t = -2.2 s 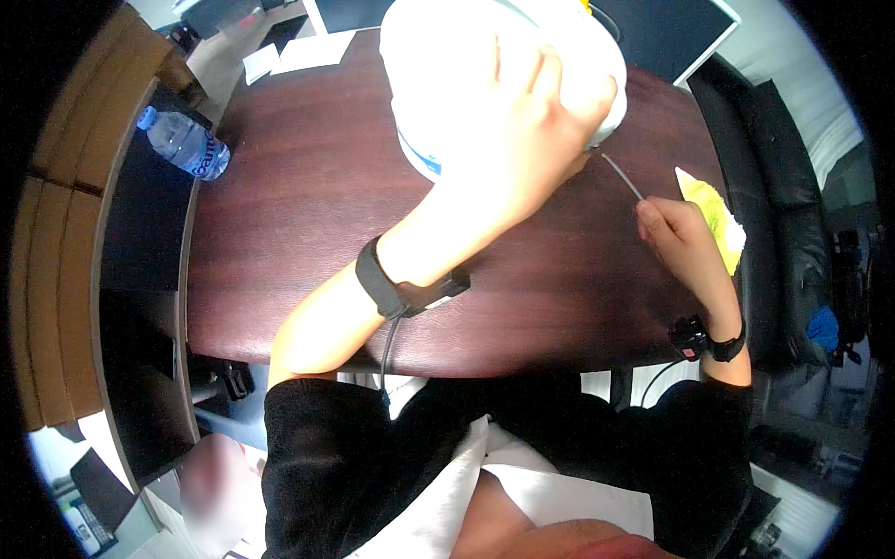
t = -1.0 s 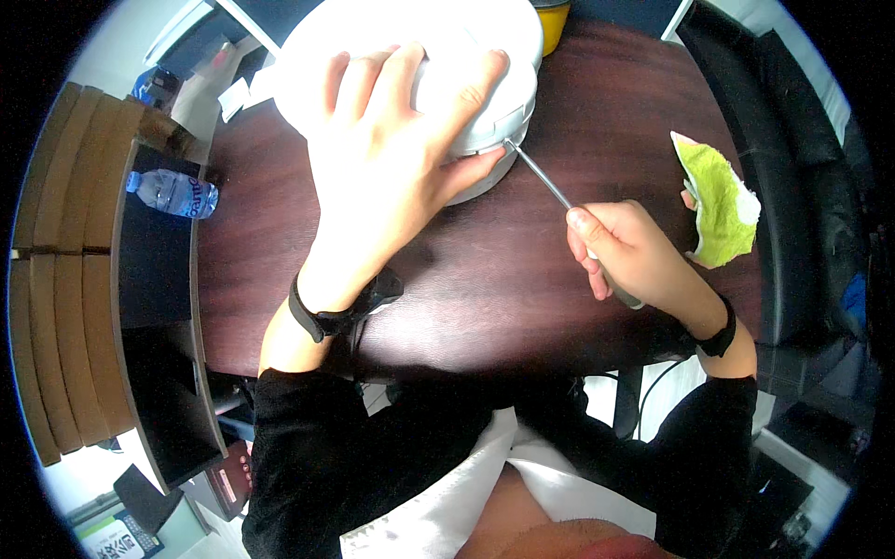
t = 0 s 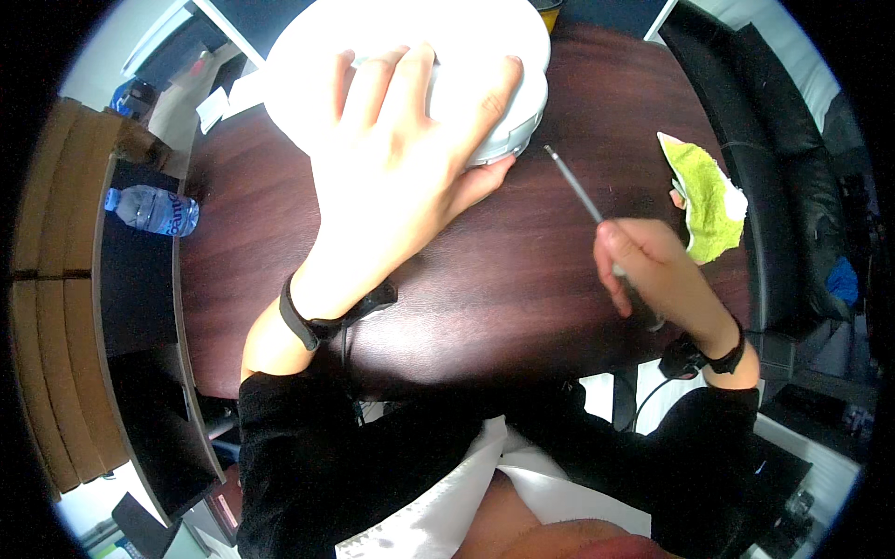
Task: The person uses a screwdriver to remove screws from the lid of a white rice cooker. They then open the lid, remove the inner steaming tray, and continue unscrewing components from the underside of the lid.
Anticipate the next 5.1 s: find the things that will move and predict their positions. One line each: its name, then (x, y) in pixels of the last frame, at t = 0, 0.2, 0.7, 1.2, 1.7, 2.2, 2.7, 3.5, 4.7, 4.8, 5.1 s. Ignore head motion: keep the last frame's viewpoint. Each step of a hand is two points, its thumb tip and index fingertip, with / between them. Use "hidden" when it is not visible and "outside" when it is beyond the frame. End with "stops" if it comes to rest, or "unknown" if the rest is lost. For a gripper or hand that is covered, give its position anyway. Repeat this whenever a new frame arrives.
gray-handled screwdriver: (604, 231) (583, 242) (574, 235) (571, 232) (572, 233) (616, 205) (570, 232) (617, 208) (618, 177) (617, 176) (622, 199)
right hand: (603, 228)/(614, 278) (582, 234)/(586, 288) (573, 234)/(581, 284) (573, 234)/(580, 284) (572, 235)/(585, 283) (612, 214)/(622, 235) (574, 233)/(582, 279) (617, 214)/(623, 240) (613, 189)/(633, 197) (625, 172)/(646, 174) (619, 208)/(621, 222)

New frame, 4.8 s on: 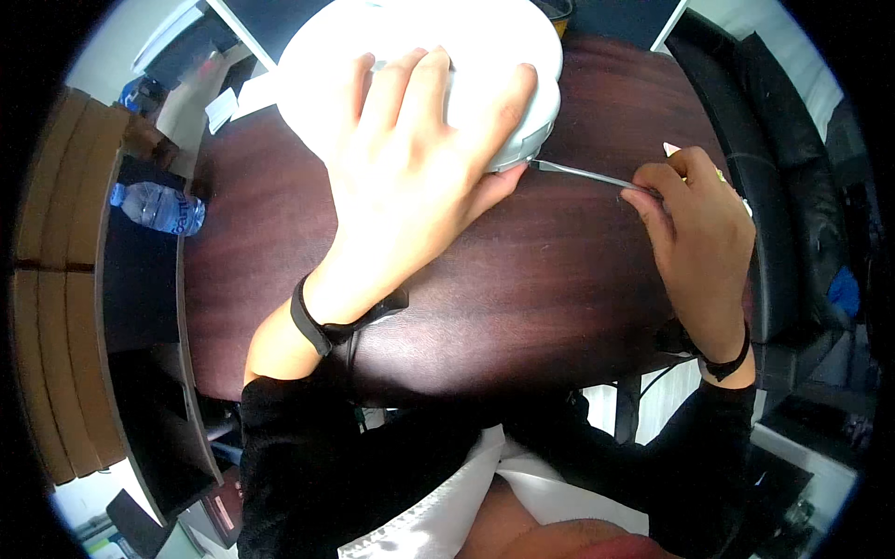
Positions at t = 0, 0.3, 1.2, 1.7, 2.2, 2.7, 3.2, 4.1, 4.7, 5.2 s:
gray-handled screwdriver: (629, 186) (632, 209) (622, 190) stops
white rice cooker body: (434, 140) (437, 139) (432, 142) (433, 141) (434, 141) (440, 141) (446, 142) (469, 192) (455, 202) (448, 206)
small metal screw: hidden hidden hidden hidden (536, 157) (533, 160) (618, 107) hidden hidden (612, 147)
right hand: (636, 183)/(656, 185) (627, 219)/(629, 233) (532, 170)/(546, 164) (530, 171)/(546, 161) (530, 167)/(545, 161) (526, 172)/(545, 164) (617, 113)/(634, 118) (521, 204)/(562, 117) (467, 180)/(551, 113) (471, 183)/(555, 115)

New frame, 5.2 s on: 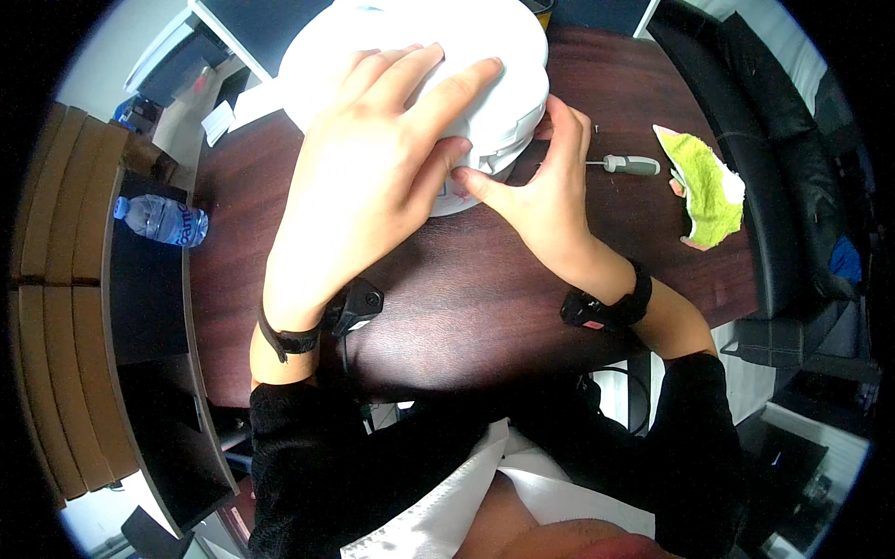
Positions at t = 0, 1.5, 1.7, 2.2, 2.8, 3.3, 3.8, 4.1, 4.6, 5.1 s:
white rice cooker body: (447, 189) (449, 185) (449, 186) (451, 191) (465, 176) (461, 175) (450, 179) stops
white plastic hinge cover: (508, 151) (510, 144) (514, 143) (515, 149) (583, 144) (643, 104) (615, 102) stops
small metal screw: (596, 129) (596, 129) (596, 129) (596, 129) (596, 129) (596, 129) (596, 129) (595, 120) (634, 98) hidden
left hand: (449, 137)/(492, 64) (444, 139)/(491, 65) (446, 142)/(488, 68) (446, 140)/(492, 66) (452, 131)/(494, 60) (436, 142)/(482, 69) (414, 152)/(459, 76) (413, 149)/(463, 73) unknown
right hand: (468, 172)/(541, 101) (465, 160)/(545, 99) (469, 162)/(546, 102) (464, 173)/(546, 102) (510, 171)/(586, 105) (655, 80)/(632, 87) (627, 92)/(644, 92) (592, 124)/(615, 133) (637, 101)/(653, 112) (606, 121)/(617, 130)

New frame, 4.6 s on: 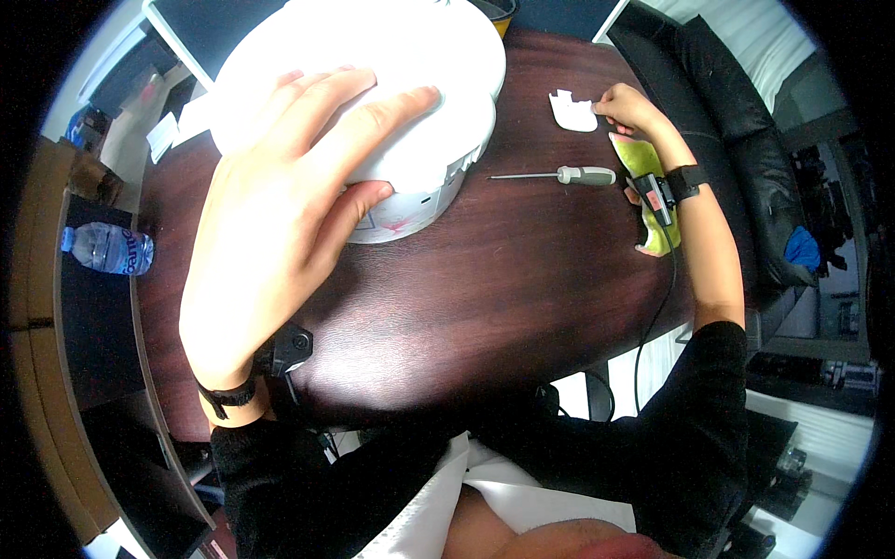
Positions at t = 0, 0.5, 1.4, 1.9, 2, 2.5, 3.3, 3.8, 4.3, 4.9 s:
white rice cooker body: (403, 205) (404, 206) (374, 198) (366, 182) (352, 182) (332, 188) (334, 221) stops
white rice cooker lid: (363, 91) (356, 99) (368, 73) (318, 64) (295, 73) (282, 79) (294, 115) (292, 120) (299, 111) (301, 115)
right hand: (593, 107)/(609, 118) (563, 132)/(573, 141) (422, 204)/(454, 169) (433, 111)/(445, 104) (422, 98)/(432, 100) (394, 39)/outside (303, 61)/(306, 42) (209, 99)/(279, 79) (220, 91)/(268, 78) (205, 103)/(249, 84)

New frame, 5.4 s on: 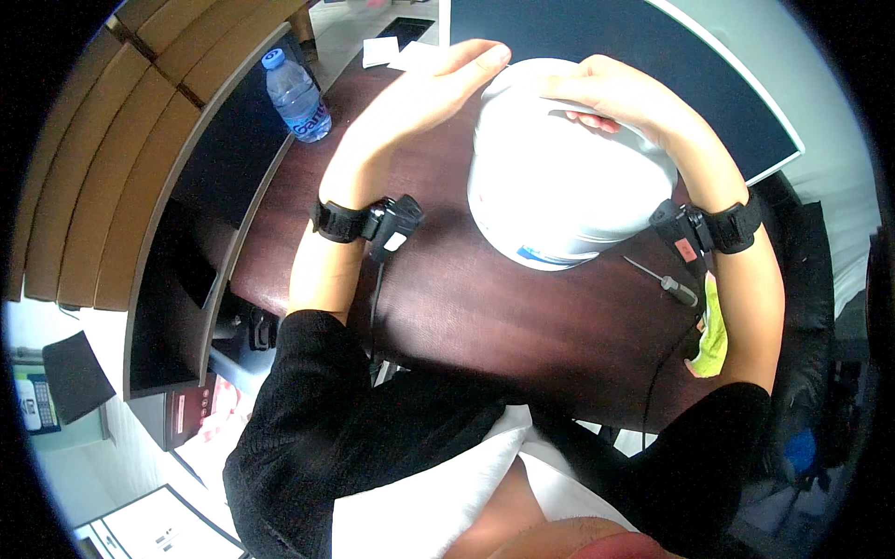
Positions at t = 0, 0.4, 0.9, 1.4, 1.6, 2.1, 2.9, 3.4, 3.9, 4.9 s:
white rice cooker lid: (575, 143) (585, 127) (660, 100) (674, 120) (632, 126) (697, 136) (598, 110) (579, 142) (570, 143) (571, 139)
round dimpled metal inner lid: hidden hidden (585, 130) (589, 127) (570, 122) (597, 114) hidden hidden hidden hidden
left hand: (499, 60)/(501, 53) (501, 46)/(519, 57) (502, 60)/(508, 52) (569, 102)/(525, 37) (573, 96)/(533, 32) (542, 79)/(527, 27) (499, 34)/(513, 23) (492, 46)/(493, 44) (469, 60)/(471, 64) (462, 49)/(454, 49)
right hand: (528, 84)/(570, 120) (579, 56)/(596, 96) (671, 67)/(652, 67) (692, 88)/(672, 61) (652, 96)/(646, 82) (702, 89)/(685, 69) (641, 76)/(627, 51) (646, 108)/(638, 95) (655, 184)/(626, 214) (652, 185)/(644, 220)

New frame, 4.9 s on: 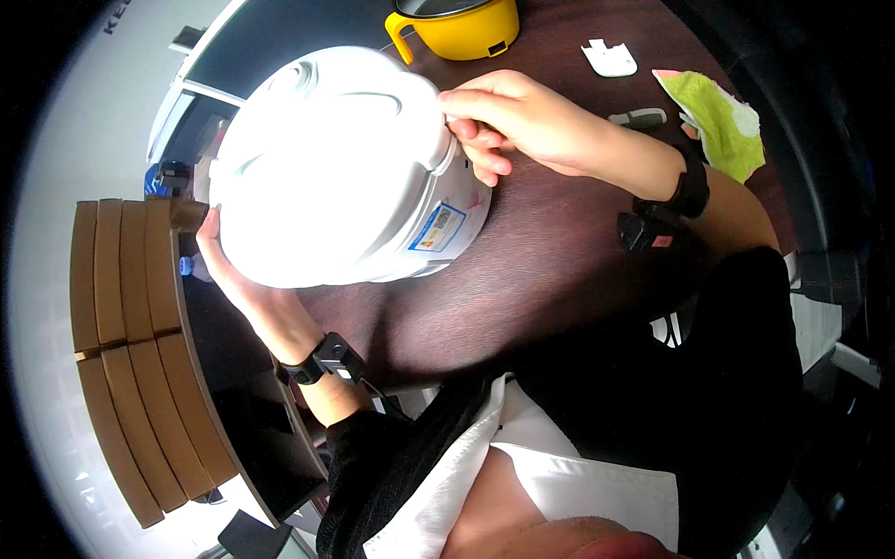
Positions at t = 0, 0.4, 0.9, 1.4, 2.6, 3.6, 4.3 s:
white rice cooker lid: (329, 162) (331, 166) (321, 167) (330, 167) outside (668, 19) outside
left hand: (206, 219)/(227, 189) (201, 222)/(229, 183) (229, 227)/(256, 198) (325, 228)/(324, 206) (364, 238)/(327, 184) (388, 277)/(337, 187) (416, 282)/(383, 204)
right hand: (438, 99)/(473, 138) (426, 99)/(416, 60) (340, 91)/(317, 74) (349, 82)/(344, 63) outside (666, 1)/(669, 10) outside

